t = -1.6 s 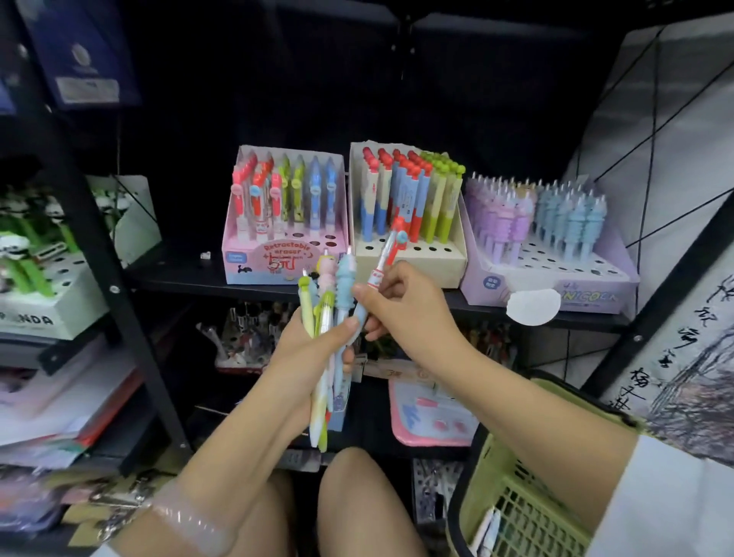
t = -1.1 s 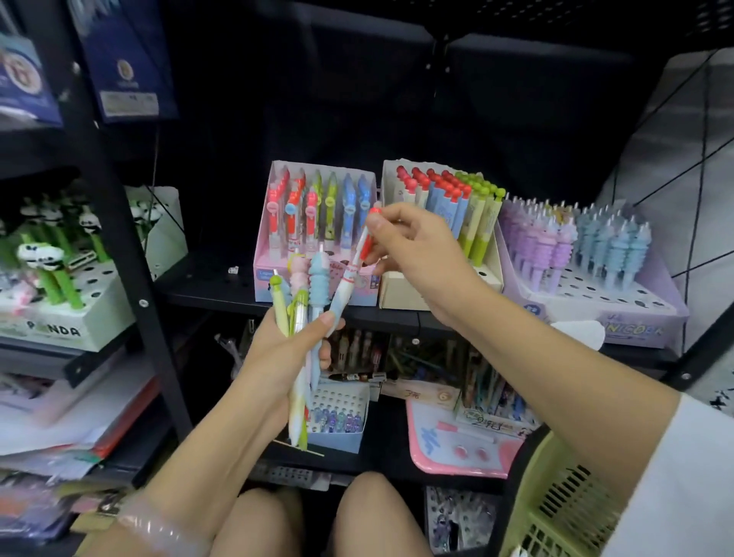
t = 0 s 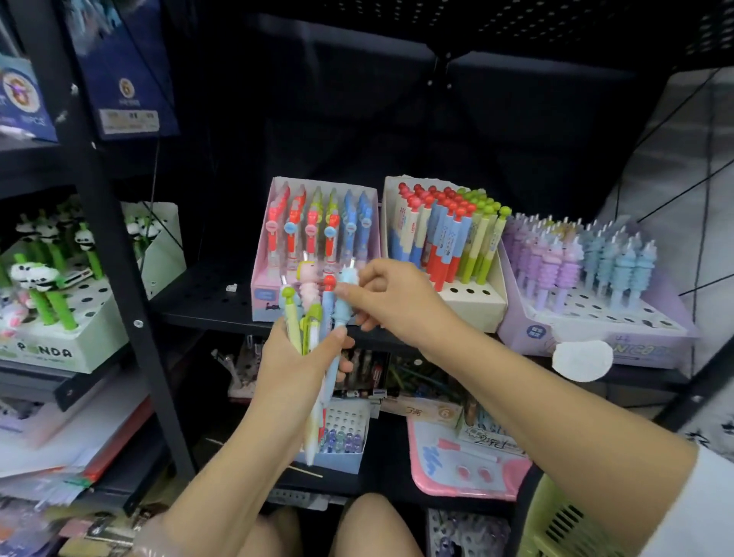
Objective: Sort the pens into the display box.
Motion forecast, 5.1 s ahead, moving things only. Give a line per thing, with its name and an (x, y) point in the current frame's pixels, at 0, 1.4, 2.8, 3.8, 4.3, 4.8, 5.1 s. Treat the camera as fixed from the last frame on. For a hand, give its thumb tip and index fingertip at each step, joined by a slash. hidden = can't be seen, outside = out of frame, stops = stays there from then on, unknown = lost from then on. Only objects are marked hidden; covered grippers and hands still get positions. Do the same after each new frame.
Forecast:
light blue unicorn pen: (339, 322) (657, 281) (661, 276) stops
blue and red pen with red cap: (327, 333) (516, 358) (471, 245) stops
pink unicorn pen: (309, 299) (510, 329) (403, 322) (646, 223) (581, 234) (570, 243) (561, 251)
green and white eraser pen: (312, 385) (491, 372) (385, 373) (485, 370) (497, 348) (511, 347) (497, 339)
light blue unicorn pen: hidden (488, 304) (379, 300) (493, 315) (506, 304) (514, 299) (495, 293)
green pen with ball cap: (296, 350) (481, 345) (374, 343) (479, 355) (492, 337) (502, 338) (487, 334)
left hand: (340, 322)/(330, 309) (523, 328)/(529, 327) (412, 325)/(428, 339) (515, 305)/(502, 344) (513, 310)/(510, 309) (533, 305)/(531, 313) (516, 298)/(519, 304)
right hand: (334, 283)/(349, 291) (674, 275)/(669, 286) (473, 218)/(479, 219) (695, 175)/(687, 183) (595, 203)/(599, 203) (590, 223)/(588, 212) (588, 265)/(570, 230)

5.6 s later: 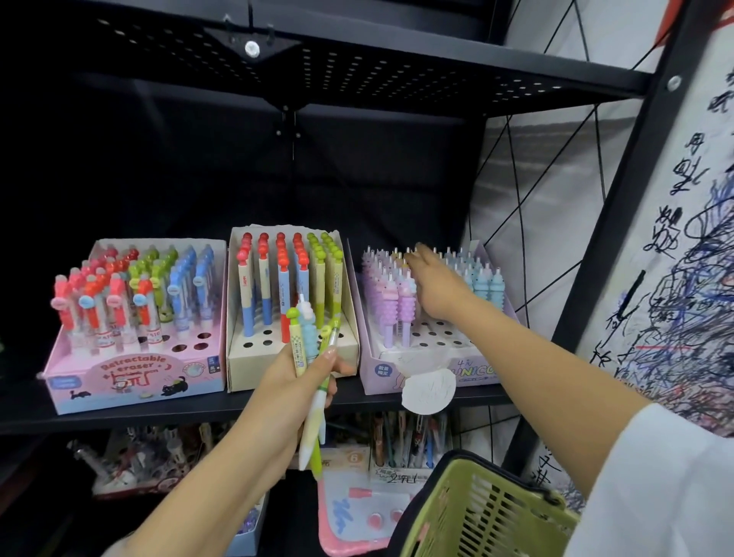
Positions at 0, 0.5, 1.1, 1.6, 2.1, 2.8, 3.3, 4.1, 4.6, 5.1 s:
green and white eraser pen: (318, 396) (307, 394) (195, 398) (134, 222) (152, 265) hidden hidden hidden hidden hidden
light blue unicorn pen: (310, 345) (296, 345) (173, 355) (64, 389) (59, 392) (243, 308) (481, 288) (479, 302) stops
green pen with ball cap: (305, 390) (290, 390) (140, 436) (28, 468) outside (188, 465) (338, 416) (312, 423) (303, 275) (318, 282)
left hand: (331, 345)/(335, 348) (321, 345)/(326, 347) (200, 339)/(207, 330) (66, 354)/(111, 370) (56, 367)/(97, 373) (213, 353)/(253, 365) (337, 361)/(344, 363) (326, 356)/(340, 370) (222, 348)/(226, 325) (222, 372)/(226, 349)
right hand: (432, 287)/(407, 248) (428, 245)/(416, 235) (180, 329)/(190, 346) (131, 169)/(135, 160) (130, 266)/(141, 275) (250, 260)/(247, 270) (490, 239)/(497, 247) (333, 321)/(325, 326) (334, 215)/(334, 218) (336, 230)/(340, 234)

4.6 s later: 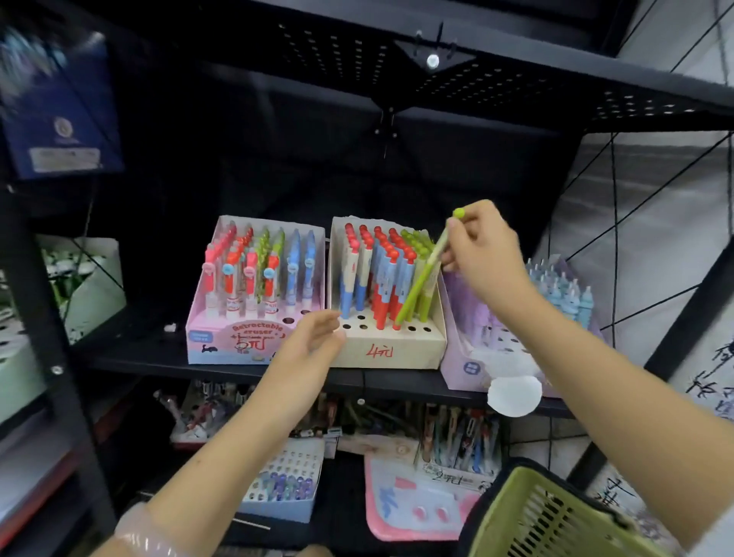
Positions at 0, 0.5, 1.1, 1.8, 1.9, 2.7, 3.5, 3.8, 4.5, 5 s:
green pen with ball cap: (428, 269) (432, 277) (421, 291) stops
green and white eraser pen: hidden hidden hidden hidden hidden outside (483, 425) (462, 385) (352, 350) (308, 267)
blue eraser pen: hidden hidden outside hidden hidden outside (534, 556) (477, 499) (309, 391) (218, 377)
cream and blue pen with red cap: hidden hidden hidden hidden hidden outside (481, 490) (443, 454) (300, 408) (216, 391)
green and white eraser pen: hidden hidden hidden hidden hidden outside (455, 480) (424, 422) (293, 390) (211, 383)
left hand: (342, 326)/(345, 306) (336, 348)/(344, 328) (471, 475)/(490, 463) outside outside outside (495, 463)/(506, 454) (453, 436)/(459, 429) (339, 387)/(338, 387) (242, 350)/(250, 358)
right hand: (452, 216)/(453, 220) (444, 230)/(448, 235) (490, 419)/(480, 422) outside outside outside (486, 430)/(479, 423) (460, 359)/(459, 379) (366, 317)/(352, 321) (311, 229)/(322, 229)

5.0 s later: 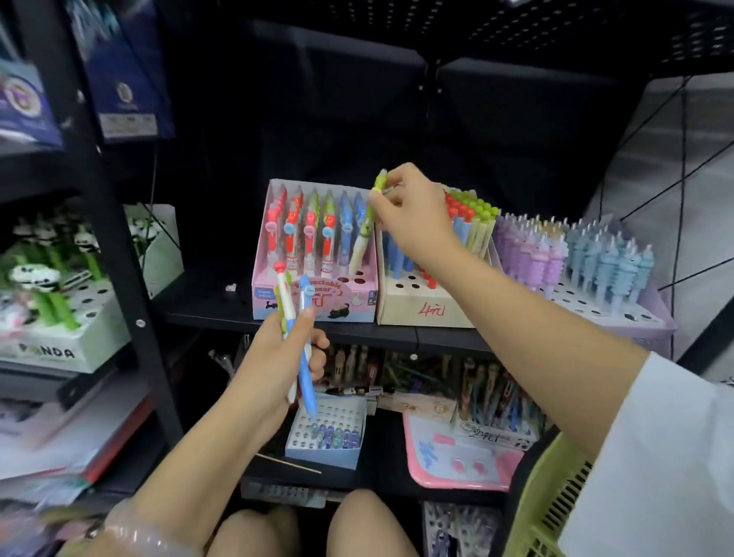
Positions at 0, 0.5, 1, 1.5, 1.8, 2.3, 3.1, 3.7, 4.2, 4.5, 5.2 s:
green and white eraser pen: (367, 225) (336, 209) hidden hidden hidden hidden hidden hidden hidden hidden hidden
blue eraser pen: (305, 322) (288, 315) (299, 318) (344, 293) (379, 220) (362, 242) stops
cream and blue pen with red cap: (296, 338) (285, 341) (293, 343) (328, 334) (323, 340) (322, 333) (423, 233) (417, 235) stops
green and white eraser pen: (284, 333) (272, 335) (280, 338) (317, 328) (310, 328) (310, 324) (355, 330) (372, 334) (372, 222) (349, 245) (345, 245)
left hand: (311, 304)/(317, 311) (297, 308)/(304, 301) (307, 312)/(316, 313) (343, 304)/(352, 302) (331, 310)/(339, 315) (327, 314)/(335, 304) (361, 312)/(380, 316) (379, 314)/(381, 312) (344, 320)/(346, 305) (337, 338)/(346, 321) (565, 475)/(592, 480)
right hand: (371, 187)/(381, 187) (327, 192)/(336, 189) (334, 196)/(331, 205) (341, 264)/(339, 281) (381, 198)/(386, 196) (364, 234)/(373, 250) (427, 206)/(435, 212) (380, 265)/(380, 294) (385, 196)/(382, 196) (351, 231)/(352, 230) (589, 500)/(573, 495)

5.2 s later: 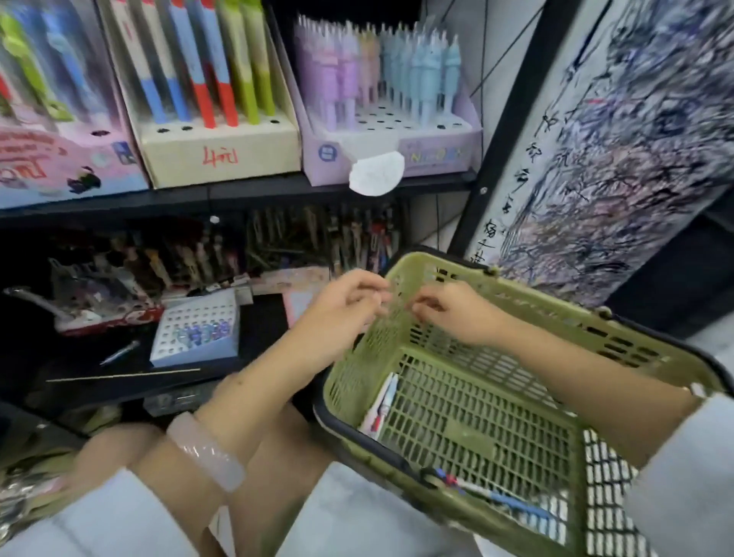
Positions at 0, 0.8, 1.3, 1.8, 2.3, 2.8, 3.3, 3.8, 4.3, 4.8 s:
white and blue pen with pink-red cap: hidden hidden (434, 485) (405, 443) (419, 422) (414, 346) (312, 200) (178, 132) (124, 9) (138, 46)
cream and blue pen with red cap: hidden (426, 497) (420, 474) (402, 381) (409, 356) (353, 251) (214, 201) (157, 173) (89, 176) (78, 173)
cream and blue pen with red cap: hidden hidden hidden (395, 419) (411, 394) (406, 338) (210, 299) (151, 278) (89, 282) (75, 274)
red and white eraser pen: (385, 405) (385, 405) (385, 405) (385, 405) (397, 395) hidden hidden hidden hidden hidden
pink unicorn pen: (374, 410) (374, 410) (374, 410) (374, 410) (391, 398) (366, 348) (197, 297) (142, 276) (82, 282) (72, 278)
left hand: (376, 290)/(393, 286) (415, 346)/(433, 345) (413, 341)/(432, 340) (358, 315)/(368, 297) (367, 308)/(375, 291) (378, 261)/(390, 274) (236, 207)/(250, 230) (187, 189)/(200, 205) (106, 187)/(115, 191) (97, 186)/(107, 195)
right hand: (413, 307)/(405, 308) (468, 514)/(461, 501) (451, 505)/(446, 508) (388, 400)/(387, 406) (386, 382)/(389, 390) (360, 303)/(362, 322) (314, 99)/(274, 151) (168, 80)/(177, 113) outside (140, 68)/(172, 98)

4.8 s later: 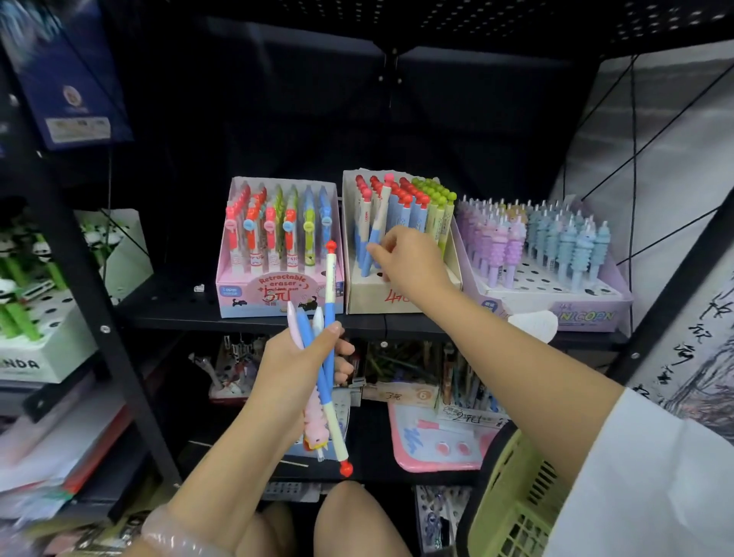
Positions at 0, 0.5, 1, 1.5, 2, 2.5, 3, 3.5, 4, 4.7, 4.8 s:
cream and blue pen with red cap: (329, 312) (335, 310) (402, 217) (383, 234) (386, 229) stops
cream and blue pen with red cap: (325, 393) (327, 390) (332, 386) (327, 384) (348, 377) (477, 222) (466, 219) (451, 236) stops
red and white eraser pen: hidden (322, 362) (322, 362) (317, 359) (349, 371) (379, 382) (364, 362) (374, 319) (329, 275) (326, 239) (327, 239)
pink unicorn pen: (310, 390) (313, 388) (316, 384) (310, 382) (330, 377) (366, 384) (354, 371) (334, 364) (291, 368) (271, 371) (276, 360)
left hand: (338, 323)/(340, 329) (344, 320)/(343, 325) (333, 312)/(338, 313) (322, 311)/(327, 316) (327, 301)/(338, 335) (371, 318)/(378, 332) (342, 299)/(369, 311) (321, 301)/(335, 306) (290, 309)/(301, 297) (260, 303)/(287, 308) (254, 293)/(289, 299)
right hand: (370, 240)/(381, 257) (352, 256)/(357, 283) (397, 205)/(404, 214) (381, 252)/(395, 269) (361, 368)/(345, 362) (476, 211)/(479, 218) (466, 206)/(470, 212) (408, 284)/(401, 278) (344, 247)/(336, 262) (322, 230)/(337, 229) (328, 234)/(340, 230)

